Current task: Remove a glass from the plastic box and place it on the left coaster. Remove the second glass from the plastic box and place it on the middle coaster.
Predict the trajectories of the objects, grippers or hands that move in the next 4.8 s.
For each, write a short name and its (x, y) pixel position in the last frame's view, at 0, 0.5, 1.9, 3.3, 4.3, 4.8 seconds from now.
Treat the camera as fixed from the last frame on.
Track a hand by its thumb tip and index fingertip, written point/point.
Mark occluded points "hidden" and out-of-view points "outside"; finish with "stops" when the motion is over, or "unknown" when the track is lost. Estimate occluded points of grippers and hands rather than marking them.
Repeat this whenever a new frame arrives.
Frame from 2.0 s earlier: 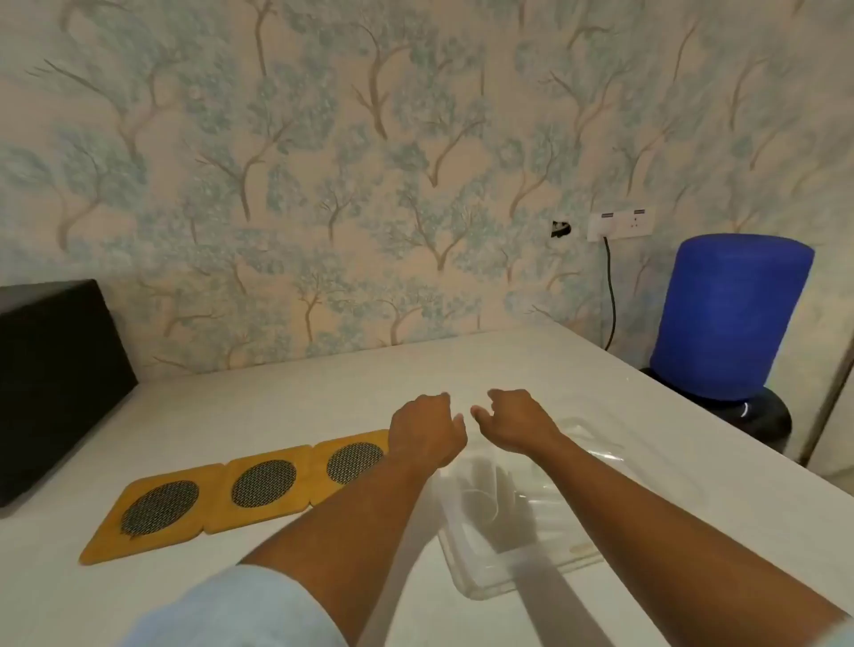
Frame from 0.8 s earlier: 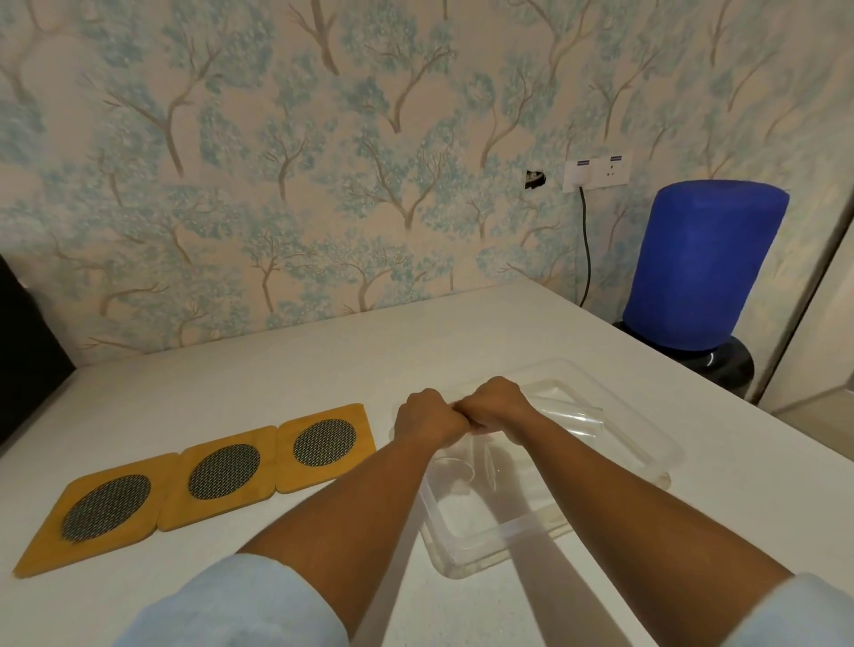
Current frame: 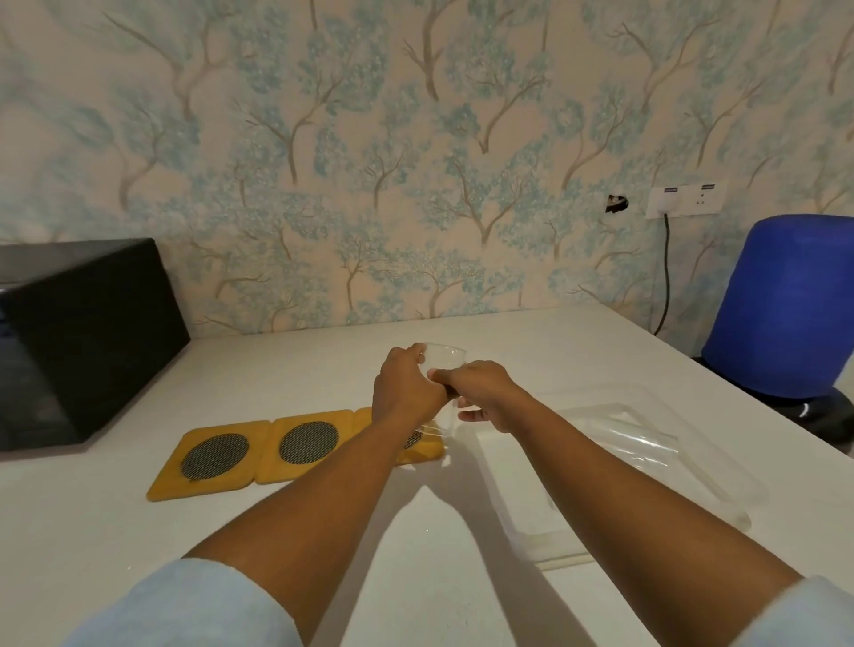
clear drinking glass: (440, 390) (354, 392) (209, 422) (206, 431) stops
clear drinking glass: (589, 471) (589, 471) (589, 471) (589, 471) (589, 471) (577, 499)
left hand: (450, 380)/(426, 344) (362, 393)/(338, 353) (214, 419)/(185, 399) (362, 431)/(347, 400) (448, 500)/(431, 467) (440, 499)/(430, 467)
right hand: (432, 373)/(443, 381) (332, 378)/(371, 368) (203, 427)/(223, 410) (393, 375)/(406, 358) (557, 486)/(557, 444) (602, 517)/(599, 491)

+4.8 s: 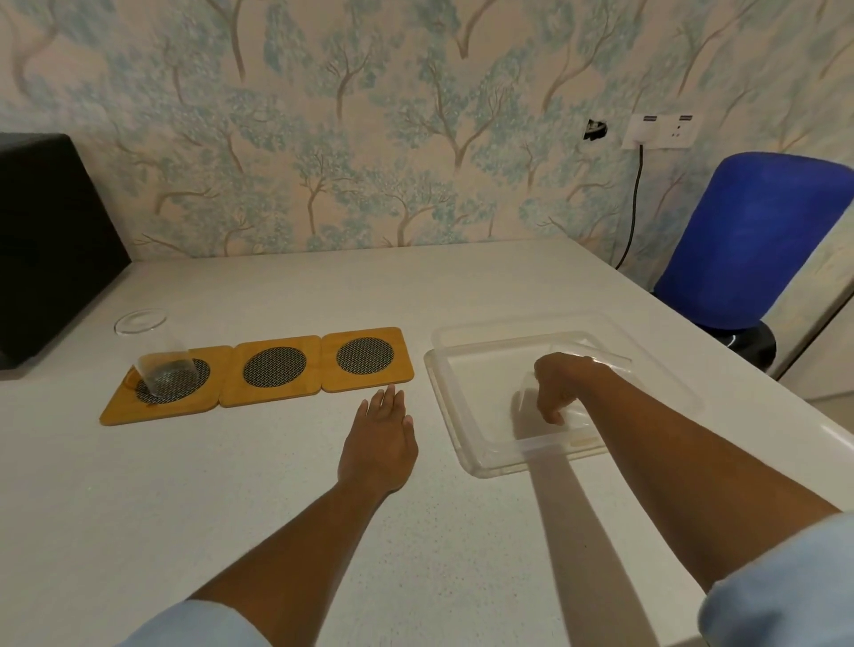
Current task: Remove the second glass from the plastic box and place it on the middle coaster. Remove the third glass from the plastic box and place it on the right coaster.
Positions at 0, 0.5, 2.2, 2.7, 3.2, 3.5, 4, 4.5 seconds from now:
clear drinking glass: (547, 403) (480, 326) (267, 338) stops
right hand: (558, 426)/(557, 405) (465, 345)/(489, 306) (250, 346)/(281, 314) (249, 345)/(295, 311) (323, 316)/(365, 286) (410, 304)/(444, 281) (538, 354)/(551, 336) (565, 378)/(577, 358)

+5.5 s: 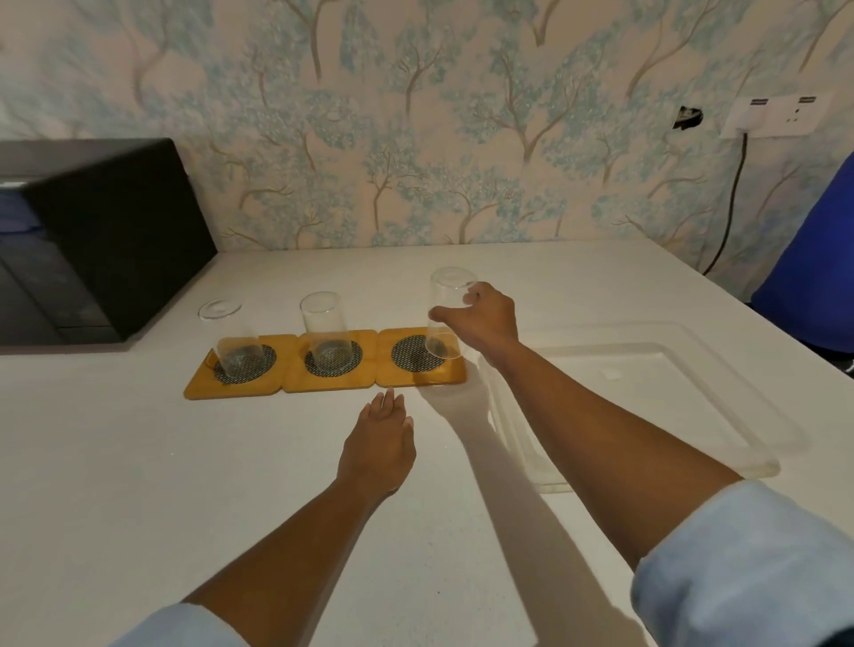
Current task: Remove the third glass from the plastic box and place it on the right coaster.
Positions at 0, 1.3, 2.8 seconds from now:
clear drinking glass: (450, 312) (416, 328) (414, 332)
left hand: (409, 416)/(401, 390) (393, 417)/(386, 390) (377, 409)/(365, 379)
right hand: (430, 310)/(468, 288) (397, 332)/(433, 314) (418, 413)/(423, 371)

